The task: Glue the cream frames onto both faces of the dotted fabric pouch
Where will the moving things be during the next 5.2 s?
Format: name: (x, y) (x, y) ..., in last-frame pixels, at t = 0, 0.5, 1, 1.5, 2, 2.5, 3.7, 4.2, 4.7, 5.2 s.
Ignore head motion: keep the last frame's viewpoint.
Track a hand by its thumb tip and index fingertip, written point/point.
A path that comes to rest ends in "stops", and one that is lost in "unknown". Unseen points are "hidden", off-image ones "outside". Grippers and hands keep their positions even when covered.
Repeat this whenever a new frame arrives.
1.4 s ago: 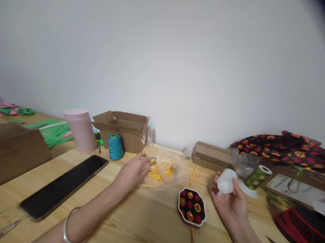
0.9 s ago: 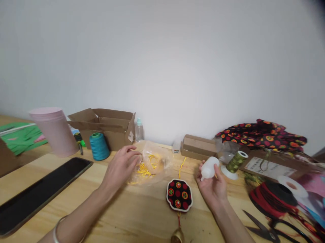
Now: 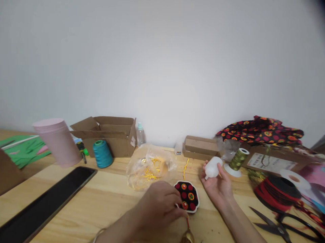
clear plastic bag of yellow cords and bells: (151, 167) (151, 170) (153, 168) (156, 173) (153, 173) (153, 173) (152, 171) (153, 171) (159, 168) (161, 171)
left hand: (182, 207)/(182, 203) (166, 180)/(171, 173) (158, 177)/(160, 171) (148, 166)/(151, 169) (141, 165)/(142, 166) (144, 170)/(146, 169) (138, 174)/(141, 179) (147, 179)/(152, 179) (157, 178)/(155, 183) (196, 220)/(193, 177)

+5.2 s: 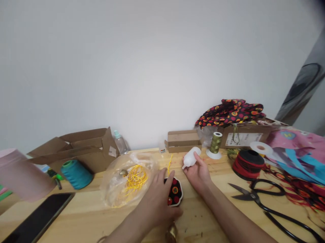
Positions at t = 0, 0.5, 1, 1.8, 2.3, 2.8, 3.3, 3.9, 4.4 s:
dotted fabric pouch with cream frame and bell: (171, 192) (167, 179) (156, 179) (157, 210) (172, 190) (167, 190) stops
clear plastic bag of yellow cords and bells: (131, 179) (131, 179) (131, 179) (131, 179) (131, 179) (131, 179) (125, 182) (129, 180) (133, 181)
left hand: (180, 213)/(175, 173) (174, 187)/(164, 163) (142, 174)/(151, 168) (152, 219)/(164, 178) (177, 204)/(175, 168) (141, 208)/(147, 192) (156, 221)/(165, 194) (124, 173)/(131, 169) (126, 182)/(127, 190)

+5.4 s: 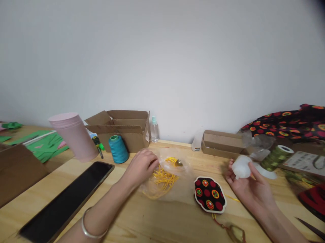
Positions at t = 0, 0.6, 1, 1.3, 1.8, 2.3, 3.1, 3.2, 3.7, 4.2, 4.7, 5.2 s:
clear plastic bag of yellow cords and bells: (165, 175) (163, 174) (163, 173) (164, 173) (171, 174) (169, 172) (181, 173) (181, 173) (181, 173) (181, 173) (181, 173) (169, 174)
left hand: (158, 160)/(158, 166) (154, 164)/(156, 167) (156, 163)/(157, 167) (158, 162)/(159, 163) (154, 157)/(153, 160) (168, 171)/(167, 172) (210, 179)/(209, 183) (208, 176)/(208, 180) (212, 191)/(212, 194) (218, 207)/(220, 217) (185, 196)/(180, 201) (168, 163)/(162, 165)

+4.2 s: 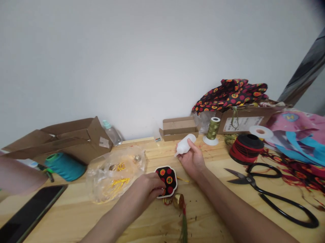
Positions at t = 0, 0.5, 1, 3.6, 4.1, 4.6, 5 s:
left hand: (164, 188)/(167, 195) (130, 191)/(129, 196) (119, 166)/(116, 169) unknown
right hand: (187, 140)/(185, 139) (187, 140)/(185, 139) (187, 140)/(184, 140) (186, 140)/(184, 140) (186, 140)/(185, 140) (177, 146)/(180, 145) (180, 144)/(183, 145)

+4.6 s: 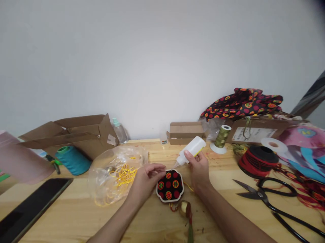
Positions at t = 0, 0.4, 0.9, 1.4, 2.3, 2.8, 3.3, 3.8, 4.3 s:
left hand: (165, 173)/(165, 169) (167, 174)/(171, 170) (166, 174)/(170, 171) (168, 172)/(171, 169) (172, 174)/(171, 169) (170, 183)/(168, 168) (163, 197)/(167, 168) (163, 204)/(168, 171) (163, 205)/(167, 168)

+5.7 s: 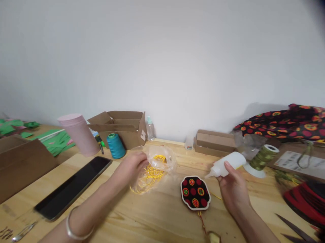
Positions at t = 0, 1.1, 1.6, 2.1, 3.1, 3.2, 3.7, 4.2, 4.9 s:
left hand: (150, 160)/(151, 165) (147, 159)/(146, 163) (147, 169)/(145, 171) (195, 195)/(198, 197) (195, 197)/(199, 200) (195, 198)/(200, 201) (197, 197)/(199, 202) (198, 200)/(200, 206) (192, 200)/(194, 204)

